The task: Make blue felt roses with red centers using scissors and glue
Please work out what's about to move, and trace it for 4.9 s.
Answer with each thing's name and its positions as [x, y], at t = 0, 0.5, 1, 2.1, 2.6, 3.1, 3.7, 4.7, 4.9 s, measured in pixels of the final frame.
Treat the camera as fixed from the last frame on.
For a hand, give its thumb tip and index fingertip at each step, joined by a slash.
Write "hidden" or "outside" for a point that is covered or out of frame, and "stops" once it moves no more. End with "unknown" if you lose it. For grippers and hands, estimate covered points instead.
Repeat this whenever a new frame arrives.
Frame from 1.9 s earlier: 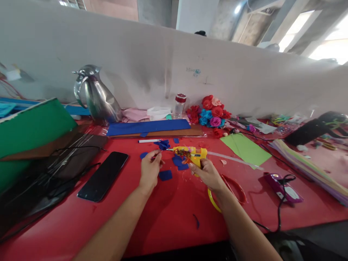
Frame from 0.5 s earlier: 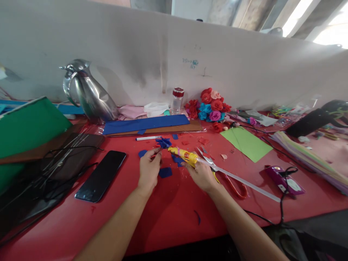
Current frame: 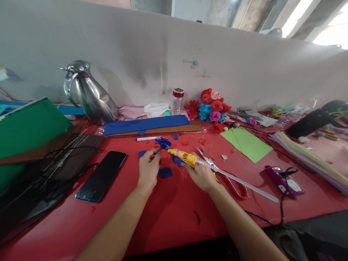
yellow hot glue gun: [186, 157] [213, 144] [220, 152] stops
left hand: [162, 152]/[162, 149] [161, 150]/[158, 149] [164, 151]/[160, 149] [170, 155]/[167, 151] [171, 155]/[168, 150] [168, 154]/[166, 150] stops
right hand: [184, 162]/[182, 161] [208, 149]/[212, 157] [170, 152]/[168, 155] [171, 149]/[174, 153] [171, 148]/[174, 154] [172, 150]/[173, 156] [171, 149]/[172, 160] [176, 145]/[177, 160] [187, 141]/[185, 156]

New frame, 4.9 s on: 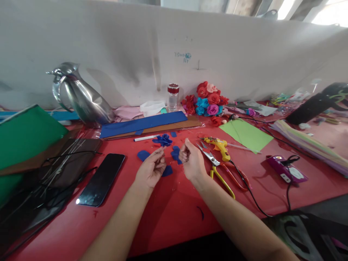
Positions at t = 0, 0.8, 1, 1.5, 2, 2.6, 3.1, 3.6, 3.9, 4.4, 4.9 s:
blue rose with red center on a stem: [163, 141] [150, 135] [164, 139] [168, 140] [166, 139] [161, 138] [164, 141] [164, 146] [163, 147] [158, 147] [151, 136]
left hand: [164, 153]/[163, 148] [154, 149]/[151, 145] [164, 153]/[163, 148] [168, 155]/[167, 149] [166, 154]/[165, 148] [162, 152]/[159, 149] [168, 153]/[164, 150] [170, 154]/[163, 150] [168, 154]/[162, 151] [167, 152]/[159, 147] [158, 152]/[153, 146]
right hand: [184, 138]/[184, 152] [183, 136]/[184, 151] [168, 147]/[169, 152] [171, 145]/[173, 154] [175, 151]/[172, 154] [180, 138]/[179, 152] [179, 143]/[174, 148] [175, 150]/[177, 153] [176, 153]/[176, 152] [186, 148]/[185, 149] [170, 165]/[168, 163]

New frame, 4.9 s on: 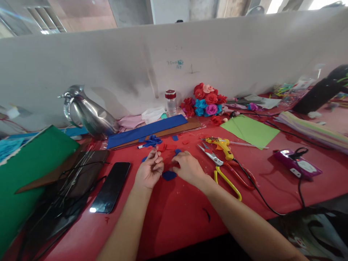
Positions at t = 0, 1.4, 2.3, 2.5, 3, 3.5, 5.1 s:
blue rose with red center on a stem: [152, 142] [150, 140] [150, 140] [149, 141] [153, 148] [161, 153] [169, 157]
blue felt square: [169, 175] [172, 148] [183, 140] [166, 161] [166, 166] stops
left hand: [160, 157]/[155, 152] [158, 157]/[154, 149] [156, 150]/[152, 153] [155, 150]/[151, 154] [157, 153]/[154, 150] [164, 156]/[163, 152] [169, 161]/[167, 158]
right hand: [173, 168]/[172, 166] [175, 149]/[176, 149] [187, 141]/[188, 143] [175, 154]/[173, 154] [170, 147]/[168, 149] [175, 142]/[171, 150] [182, 138]/[183, 150]

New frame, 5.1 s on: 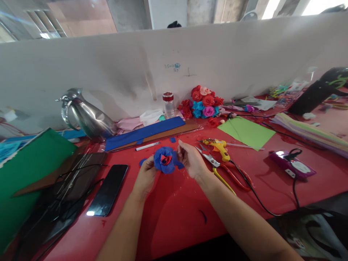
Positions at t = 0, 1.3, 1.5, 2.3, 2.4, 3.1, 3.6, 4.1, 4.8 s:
blue rose with red center on a stem: [165, 159] [165, 152] [167, 152] [162, 153] [162, 153] [158, 152] [154, 153] [149, 148] [116, 145]
blue felt petal: hidden hidden hidden hidden hidden hidden hidden [175, 160] [168, 154]
left hand: [165, 163]/[164, 160] [165, 158]/[163, 161] [166, 159]/[167, 162] [164, 160]/[164, 162] [163, 159]/[163, 162] [162, 157]/[160, 155] [157, 156]/[154, 155] [155, 153]/[152, 154] [128, 149]/[124, 153]
right hand: [178, 140]/[180, 152] [169, 156]/[170, 142] [169, 156]/[172, 142] [179, 146]/[179, 145] [183, 142]/[182, 147] [181, 143]/[180, 155] [183, 145]/[180, 145] [186, 143]/[185, 142] [177, 156]/[174, 154]

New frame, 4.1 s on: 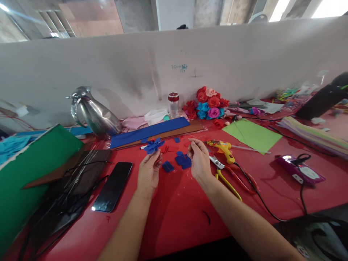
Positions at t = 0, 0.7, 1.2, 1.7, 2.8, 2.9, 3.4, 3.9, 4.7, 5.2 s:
blue rose with red center on a stem: [154, 146] [122, 142] [136, 140] [113, 143] [157, 147] [158, 147] [156, 147] [155, 147] [159, 148] [155, 146]
blue felt square: [168, 167] [168, 167] [168, 167] [168, 167] [167, 157] [168, 157] [168, 154] [171, 151] [171, 148] [172, 145]
blue felt petal: [180, 159] [174, 153] [177, 157] stops
left hand: [160, 151]/[157, 152] [134, 146]/[130, 150] [141, 150]/[137, 153] [124, 148]/[121, 152] [158, 157]/[154, 154] [159, 157]/[156, 154] [155, 157]/[153, 153] [155, 157]/[152, 153] [158, 157]/[155, 153] [156, 156]/[154, 150]
right hand: [191, 143]/[191, 142] [181, 155]/[178, 153] [176, 147]/[176, 156] [194, 147]/[189, 145] [170, 155]/[170, 153] [171, 153]/[171, 152] [172, 154]/[172, 154] [176, 148]/[176, 152] stops

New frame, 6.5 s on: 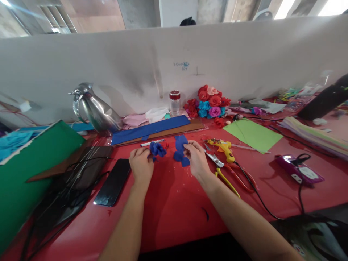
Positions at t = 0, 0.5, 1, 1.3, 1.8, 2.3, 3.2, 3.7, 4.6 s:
scissors with yellow and red handles: [222, 167] [222, 167] [222, 167] [222, 167] [222, 167] [223, 180] [243, 238] [230, 243] outside
blue felt square: [181, 144] [175, 149] [169, 155] [172, 186] [161, 206] [165, 218] [178, 236] [192, 257] [180, 242]
left hand: [151, 156]/[155, 156] [153, 157]/[155, 157] [174, 157]/[173, 153] [175, 182]/[172, 180] [162, 204]/[160, 198] [164, 217]/[162, 211] [184, 243]/[177, 222] outside/[196, 247] [193, 249]/[181, 238]
right hand: [184, 146]/[187, 147] [181, 148]/[183, 149] [172, 158]/[171, 158] [208, 175]/[204, 169] [226, 183]/[223, 170] [231, 199]/[226, 187] [235, 246]/[225, 226] outside/[214, 219] outside

